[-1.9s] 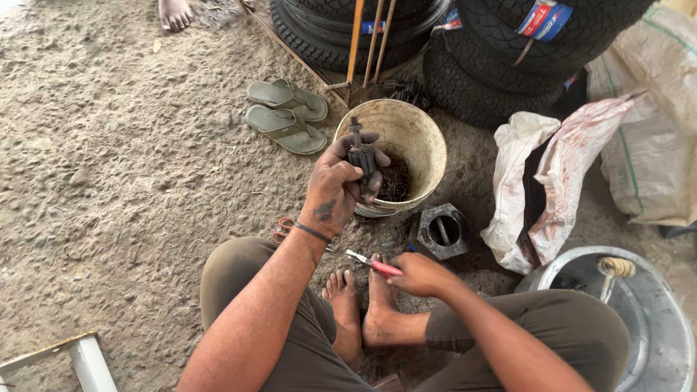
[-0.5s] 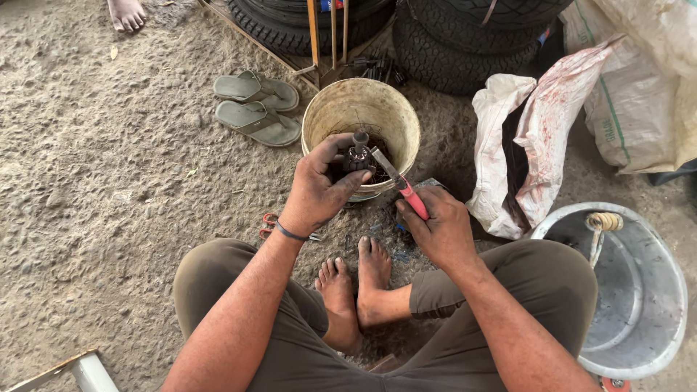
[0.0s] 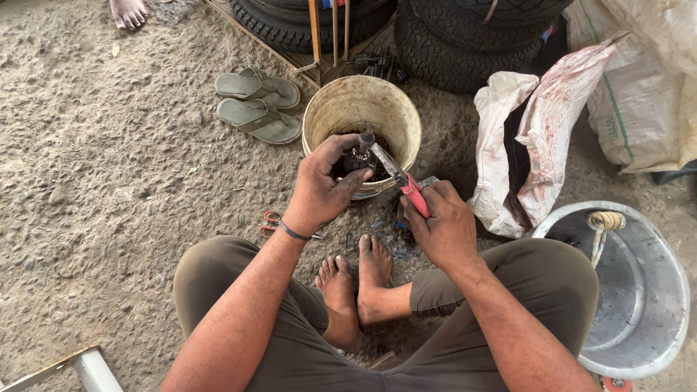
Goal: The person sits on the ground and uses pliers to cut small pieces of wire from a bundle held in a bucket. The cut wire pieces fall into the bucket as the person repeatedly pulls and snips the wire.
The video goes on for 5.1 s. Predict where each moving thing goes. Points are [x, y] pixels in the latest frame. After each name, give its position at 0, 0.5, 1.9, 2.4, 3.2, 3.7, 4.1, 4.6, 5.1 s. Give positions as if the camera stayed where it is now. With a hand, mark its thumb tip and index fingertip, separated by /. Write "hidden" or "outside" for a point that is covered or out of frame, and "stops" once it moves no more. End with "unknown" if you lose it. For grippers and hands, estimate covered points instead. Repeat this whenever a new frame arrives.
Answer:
small dark motor armature: [359, 157] [342, 141] [345, 143] [315, 134] [329, 137] [340, 148] [336, 145] [322, 160] [325, 157]
red-handled pliers: [404, 183] [376, 206] [391, 192] [370, 188] [375, 208] [397, 182] [389, 188] [366, 209] [350, 213]
cream plastic bucket of wire scraps: [362, 133] [362, 133] [362, 133] [359, 135] [365, 189] stops
left hand: [370, 174]/[360, 140] [346, 143]/[359, 134] [356, 154]/[346, 128] [334, 135]/[319, 113] [330, 147]/[322, 114] [348, 162]/[338, 125] [336, 147]/[333, 123] [320, 134]/[329, 141] [317, 126]/[326, 144]
right hand: [405, 202]/[415, 198] [373, 230]/[374, 243] [384, 216]/[379, 213] [366, 216]/[369, 206] [380, 236]/[376, 236] [394, 209]/[398, 196] [388, 214]/[401, 213] [368, 235]/[366, 238] [348, 237]/[347, 250]

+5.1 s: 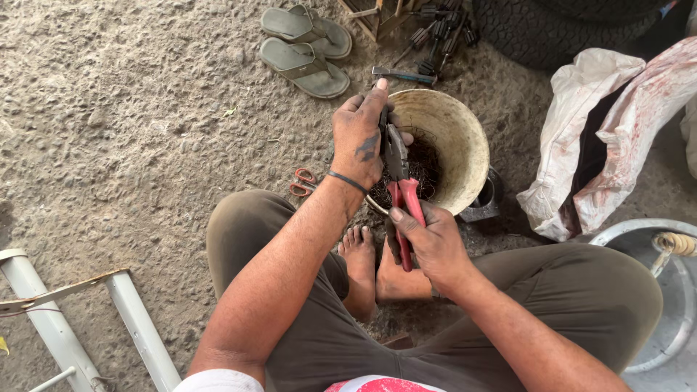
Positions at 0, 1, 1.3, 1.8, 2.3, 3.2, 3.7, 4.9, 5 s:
small dark motor armature: [383, 120] [403, 116] [402, 113] [397, 118] [407, 114] [422, 125] [421, 128] [391, 127] [391, 130]
red-handled pliers: [402, 186] [443, 170] [443, 172] [445, 170] [465, 168] [462, 173] [461, 173] [455, 176] [453, 171]
left hand: [380, 83]/[386, 106] [408, 134]/[414, 100] [412, 133]/[406, 97] [413, 142]/[400, 103] [428, 131]/[425, 99] [421, 119]/[433, 104] [421, 123]/[427, 104] [392, 100]/[397, 110] [381, 98]/[392, 115]
right hand: [397, 213]/[392, 225] [431, 198]/[427, 201] [431, 202]/[434, 191] [432, 200]/[438, 187] [454, 197]/[458, 188] [451, 201]/[457, 195] [451, 201]/[457, 196] [444, 203]/[455, 192] [441, 196]/[451, 184]

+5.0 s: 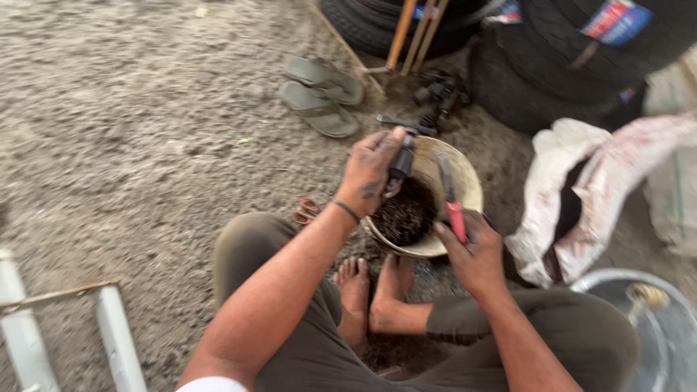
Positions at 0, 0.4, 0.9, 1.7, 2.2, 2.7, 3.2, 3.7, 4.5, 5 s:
small dark motor armature: [401, 162] [407, 175] [411, 177] [417, 181] [397, 166] [395, 162] [391, 161] [390, 160] [394, 155] [402, 162]
red-handled pliers: [452, 205] [442, 206] [446, 208] [473, 189] [458, 204] [447, 209] [434, 214] [432, 215] [426, 217] [432, 218]
left hand: [396, 134]/[403, 150] [409, 143]/[414, 156] [405, 141]/[403, 157] [437, 185]/[419, 178] [386, 135]/[407, 170] [386, 135]/[407, 160] [383, 135]/[404, 158] [381, 135]/[407, 147] [412, 154]/[410, 141] [402, 144]/[420, 155]
right hand: [440, 227]/[449, 216] [432, 223]/[441, 209] [436, 222]/[452, 224] [459, 207]/[472, 207] [451, 227]/[464, 222] [447, 236]/[435, 234] [444, 245]/[425, 241] [437, 253]/[423, 242] [430, 243]/[433, 242] [440, 244]/[427, 240]

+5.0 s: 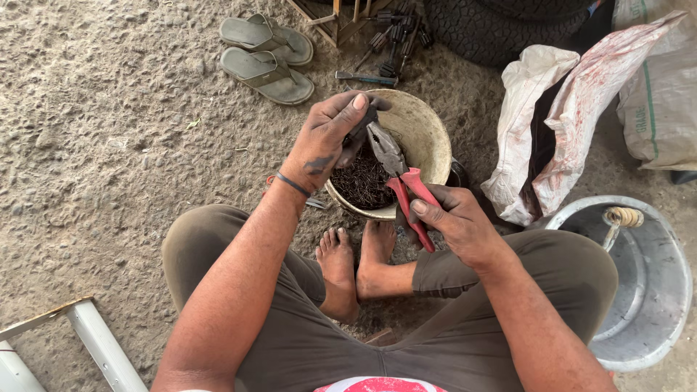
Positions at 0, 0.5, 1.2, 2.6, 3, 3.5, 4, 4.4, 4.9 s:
small dark motor armature: [362, 122] [355, 125] [365, 130] [372, 144] [360, 126] [371, 124] [396, 158] [381, 138] [363, 129]
red-handled pliers: [404, 179] [407, 175] [415, 158] [422, 161] [413, 169] [418, 166] [441, 148] [440, 153] [419, 166]
left hand: [358, 100]/[381, 111] [341, 97]/[369, 110] [391, 146]/[386, 119] [367, 138]/[400, 115] [366, 120]/[380, 108] [365, 112]/[371, 110] [399, 168]/[395, 150] [392, 152]/[391, 121] [389, 145]/[380, 117]
right hand: [416, 206]/[402, 203] [413, 209]/[413, 179] [415, 178]/[431, 170] [424, 199]/[408, 189] [414, 202]/[403, 198] [418, 198]/[407, 194] [436, 185]/[426, 178] [432, 190]/[426, 178] [419, 197]/[420, 181]

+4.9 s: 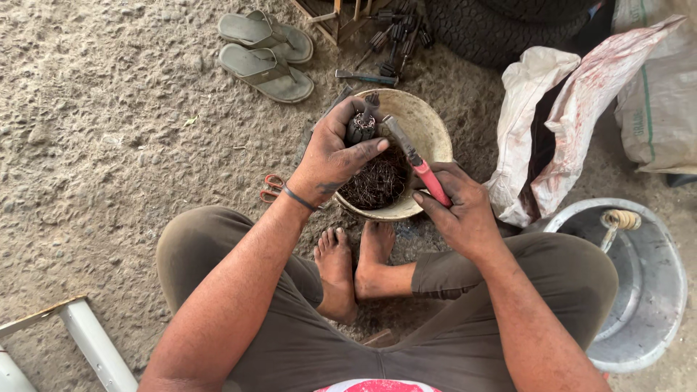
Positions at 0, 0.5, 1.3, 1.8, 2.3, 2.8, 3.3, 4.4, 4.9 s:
small dark motor armature: [363, 126] [368, 123] [367, 113] [364, 123] [351, 127] [365, 120] [363, 126] [351, 111] [343, 113]
red-handled pliers: [419, 164] [422, 164] [399, 176] [389, 186] [375, 189] [395, 174] [406, 166] [391, 188] [370, 186]
left hand: [389, 143]/[380, 115] [388, 148]/[384, 110] [366, 109]/[378, 96] [361, 101]/[374, 112] [330, 91]/[354, 111] [364, 87]/[371, 110] [356, 95]/[371, 113] [367, 103]/[356, 114] [330, 84]/[340, 103]
right hand: [419, 196]/[420, 179] [426, 195]/[436, 178] [399, 207]/[389, 206] [391, 216]/[378, 216] [370, 218]/[362, 218] [387, 203]/[382, 208] [399, 195]/[397, 188] [386, 214]/[382, 211] [377, 213]/[357, 217]

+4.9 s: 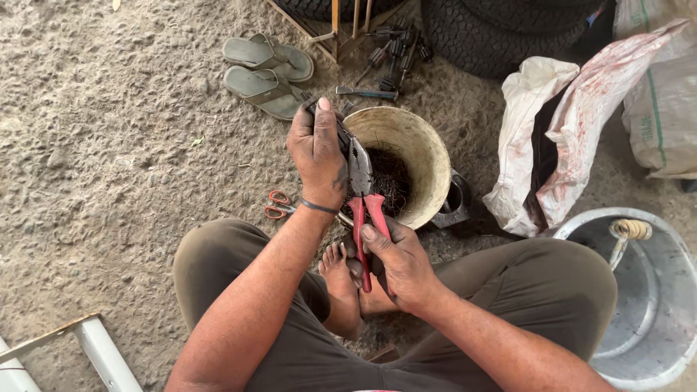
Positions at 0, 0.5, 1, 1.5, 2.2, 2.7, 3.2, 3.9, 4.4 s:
small dark motor armature: [337, 131] [344, 137] [350, 148] [368, 149] [363, 141] [376, 157] [375, 147] [346, 141] [358, 149]
red-handled pliers: [365, 200] [383, 193] [391, 183] [434, 169] [404, 199] [431, 188] [434, 173] [416, 184] [412, 190]
left hand: [323, 104]/[334, 121] [336, 100]/[345, 119] [344, 114]/[355, 139] [348, 114]/[367, 124] [375, 164]/[386, 129] [381, 178]/[396, 131] [380, 161]/[371, 134] [336, 120]/[346, 116] [353, 125]/[359, 133]
right hand: [372, 227]/[353, 231] [378, 224]/[379, 222] [387, 214]/[396, 194] [432, 184]/[454, 186] [418, 232]/[421, 251] [447, 222]/[441, 239] [435, 204]/[431, 221] [407, 216]/[412, 219] [398, 218]/[412, 218]

